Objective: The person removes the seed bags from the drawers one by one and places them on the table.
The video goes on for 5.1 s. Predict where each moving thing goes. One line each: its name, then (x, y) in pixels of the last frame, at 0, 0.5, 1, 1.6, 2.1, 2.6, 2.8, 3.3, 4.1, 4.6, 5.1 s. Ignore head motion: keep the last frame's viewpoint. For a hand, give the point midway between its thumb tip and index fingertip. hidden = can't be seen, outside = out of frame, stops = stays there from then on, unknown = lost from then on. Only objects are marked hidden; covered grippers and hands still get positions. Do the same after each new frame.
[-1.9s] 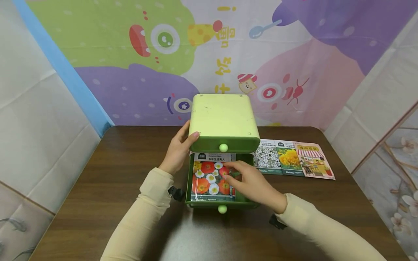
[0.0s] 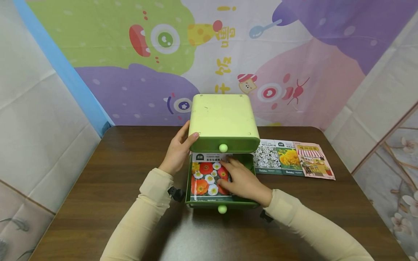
orange and white poppy seed packet: (211, 178) (210, 178) (210, 177) (210, 177) (211, 176) (213, 172) (214, 174) (223, 180) (249, 190) (276, 178) (295, 176)

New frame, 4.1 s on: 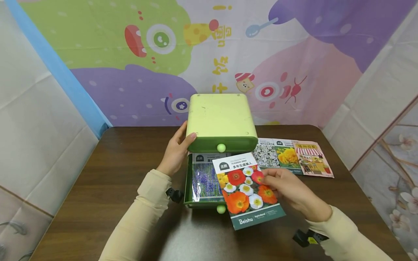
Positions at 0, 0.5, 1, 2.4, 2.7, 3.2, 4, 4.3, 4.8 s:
orange and white poppy seed packet: (247, 190) (274, 177) (294, 175) (275, 190) (274, 193) (275, 196) stops
right hand: (255, 178) (281, 166) (297, 165) (280, 186) (280, 188) (282, 192) stops

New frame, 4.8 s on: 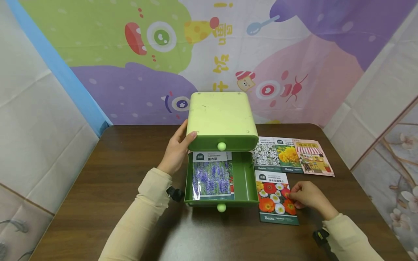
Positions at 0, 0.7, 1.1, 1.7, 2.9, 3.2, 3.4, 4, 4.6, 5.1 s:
right hand: (284, 193) (283, 184) (276, 169) (251, 166) (221, 168) (221, 168) (220, 169) (219, 171) (218, 170) (220, 163)

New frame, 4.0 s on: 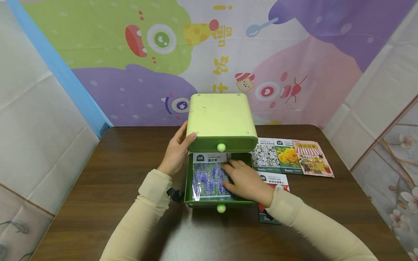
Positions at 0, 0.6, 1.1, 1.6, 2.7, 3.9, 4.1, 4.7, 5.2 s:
purple lavender seed packet: (212, 177) (210, 177) (208, 177) (208, 177) (208, 177) (216, 175) (218, 176) (228, 185) (244, 195)
right hand: (219, 172) (217, 170) (220, 164) (222, 161) (222, 166) (230, 163) (232, 164) (239, 172) (253, 178)

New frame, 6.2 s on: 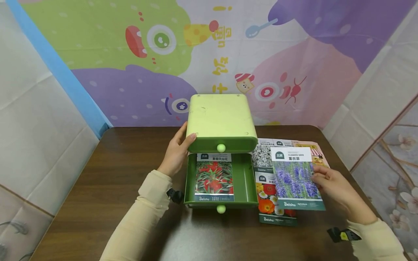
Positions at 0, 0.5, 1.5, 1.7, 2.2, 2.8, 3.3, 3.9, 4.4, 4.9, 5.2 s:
purple lavender seed packet: (297, 178) (307, 184) (309, 197) (307, 197) stops
right hand: (302, 171) (312, 178) (314, 191) (313, 192) (314, 194) (314, 194) (311, 184) (290, 164) (257, 163) (230, 170) (222, 173)

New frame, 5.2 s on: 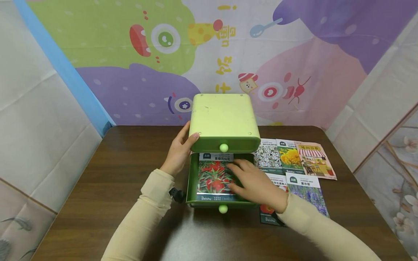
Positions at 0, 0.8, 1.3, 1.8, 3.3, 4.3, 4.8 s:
right hand: (224, 172) (218, 176) (216, 176) (214, 175) (226, 162) (226, 162) (232, 169)

